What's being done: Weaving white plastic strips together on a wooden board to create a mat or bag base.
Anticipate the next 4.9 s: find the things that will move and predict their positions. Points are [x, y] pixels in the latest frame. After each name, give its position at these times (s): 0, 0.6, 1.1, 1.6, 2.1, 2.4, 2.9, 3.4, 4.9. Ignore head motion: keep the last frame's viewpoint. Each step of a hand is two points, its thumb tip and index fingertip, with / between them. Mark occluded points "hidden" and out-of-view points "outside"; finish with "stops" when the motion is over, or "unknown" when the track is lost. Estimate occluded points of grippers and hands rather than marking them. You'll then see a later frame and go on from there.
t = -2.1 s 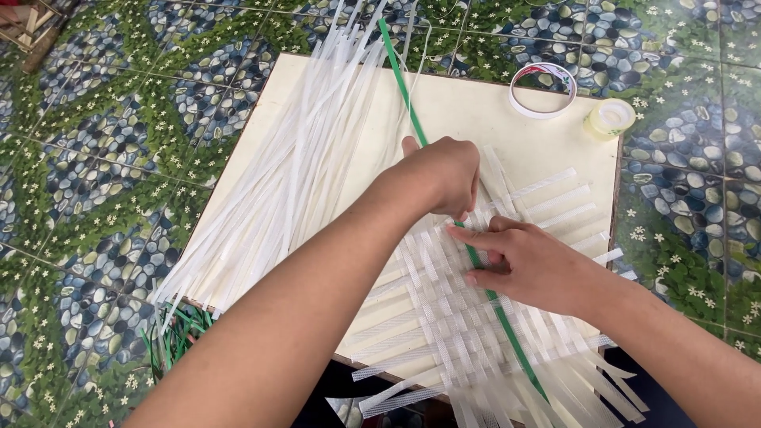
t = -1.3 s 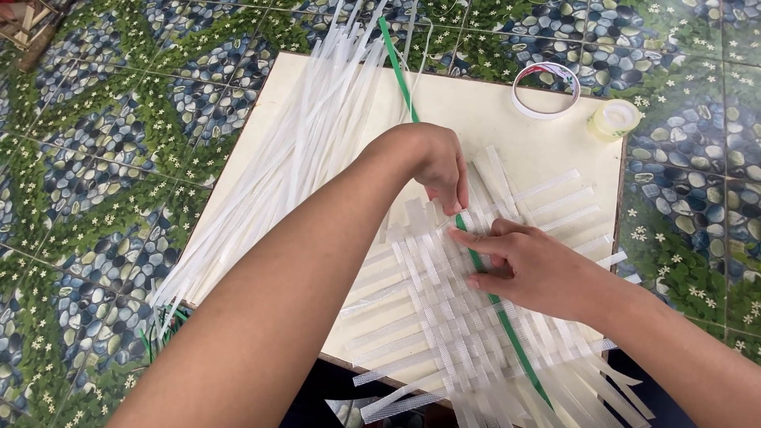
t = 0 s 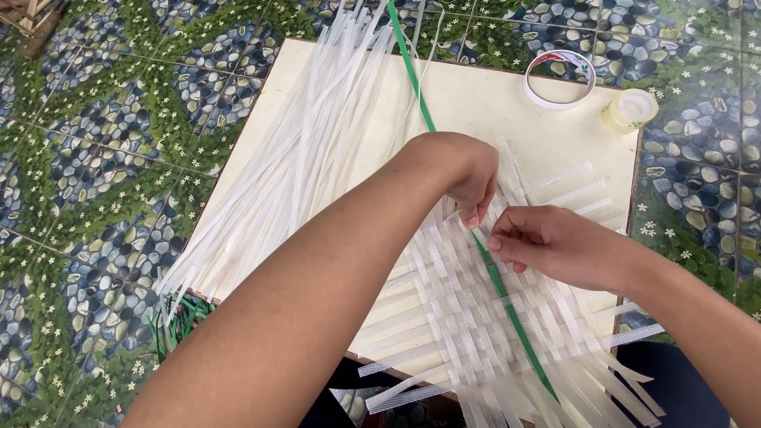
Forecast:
left hand: [466, 223]/[472, 221] [467, 230]/[470, 214] [461, 217]/[457, 197] [465, 208]/[480, 199] [472, 185]/[487, 188] [455, 200]/[462, 198] [461, 199]/[473, 188] [460, 203]/[473, 191] [500, 240]/[465, 210]
right hand: [493, 245]/[502, 260] [483, 252]/[496, 254] [486, 251]/[495, 255] [484, 247]/[495, 253] [478, 245]/[495, 252] [480, 243]/[494, 253] [482, 244]/[495, 253] [486, 244]/[496, 255] [486, 230]/[495, 248]

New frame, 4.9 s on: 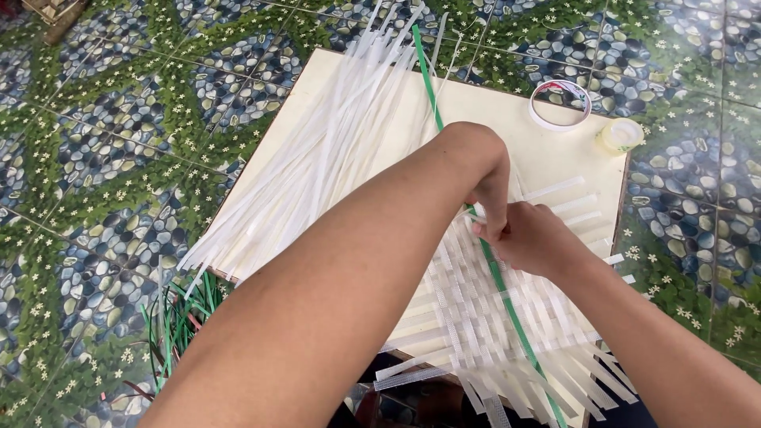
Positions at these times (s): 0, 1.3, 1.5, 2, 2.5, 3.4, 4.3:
left hand: [501, 236]/[470, 210] [471, 160]/[478, 167] [458, 138]/[470, 147] [450, 158]/[456, 159] [474, 170]/[480, 171] [487, 167]/[493, 174] [491, 217]/[500, 212]
right hand: [487, 230]/[494, 247] [490, 225]/[497, 247] [489, 235]/[496, 250] [494, 237]/[522, 245] [486, 246]/[515, 243] stops

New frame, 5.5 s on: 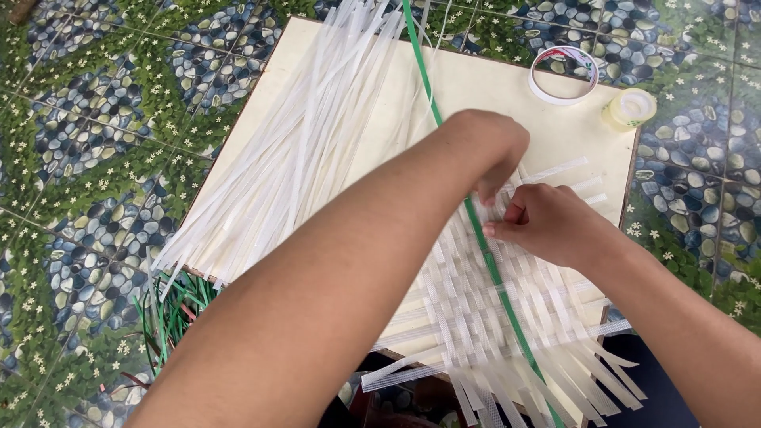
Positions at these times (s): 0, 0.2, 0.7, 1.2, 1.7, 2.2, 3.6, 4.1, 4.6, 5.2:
left hand: [479, 214]/[486, 179] [469, 195]/[474, 164] [468, 190]/[477, 173] [485, 175]/[492, 170] [487, 174]/[495, 166] [465, 171]/[481, 170] [462, 136]/[481, 137] [475, 147]/[473, 136] [474, 154]/[466, 139] [480, 139]/[482, 136]
right hand: [492, 230]/[511, 231] [491, 226]/[509, 227] [491, 226]/[510, 228] [487, 228]/[528, 236] [490, 225]/[534, 227] [495, 223]/[513, 229] [507, 224]/[511, 227] stops

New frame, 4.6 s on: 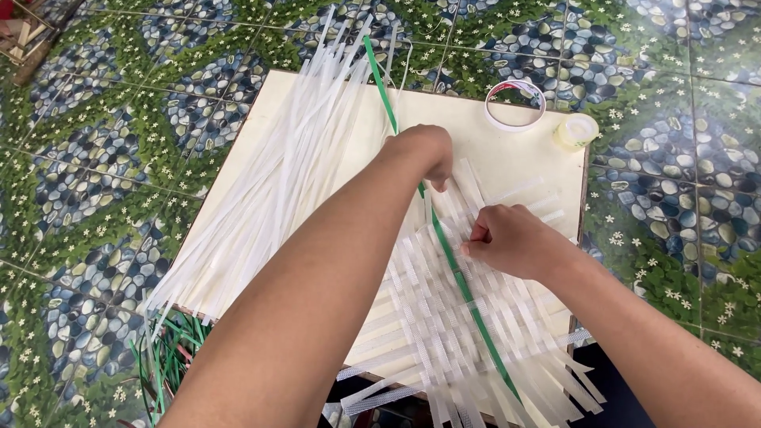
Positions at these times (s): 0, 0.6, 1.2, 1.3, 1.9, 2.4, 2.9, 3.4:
left hand: [440, 185]/[432, 171] [441, 172]/[443, 168] [460, 207]/[467, 208] [463, 210]/[471, 211] [457, 225]/[453, 210] [460, 237]/[456, 215] [453, 220]/[449, 206] [460, 213]/[464, 197]

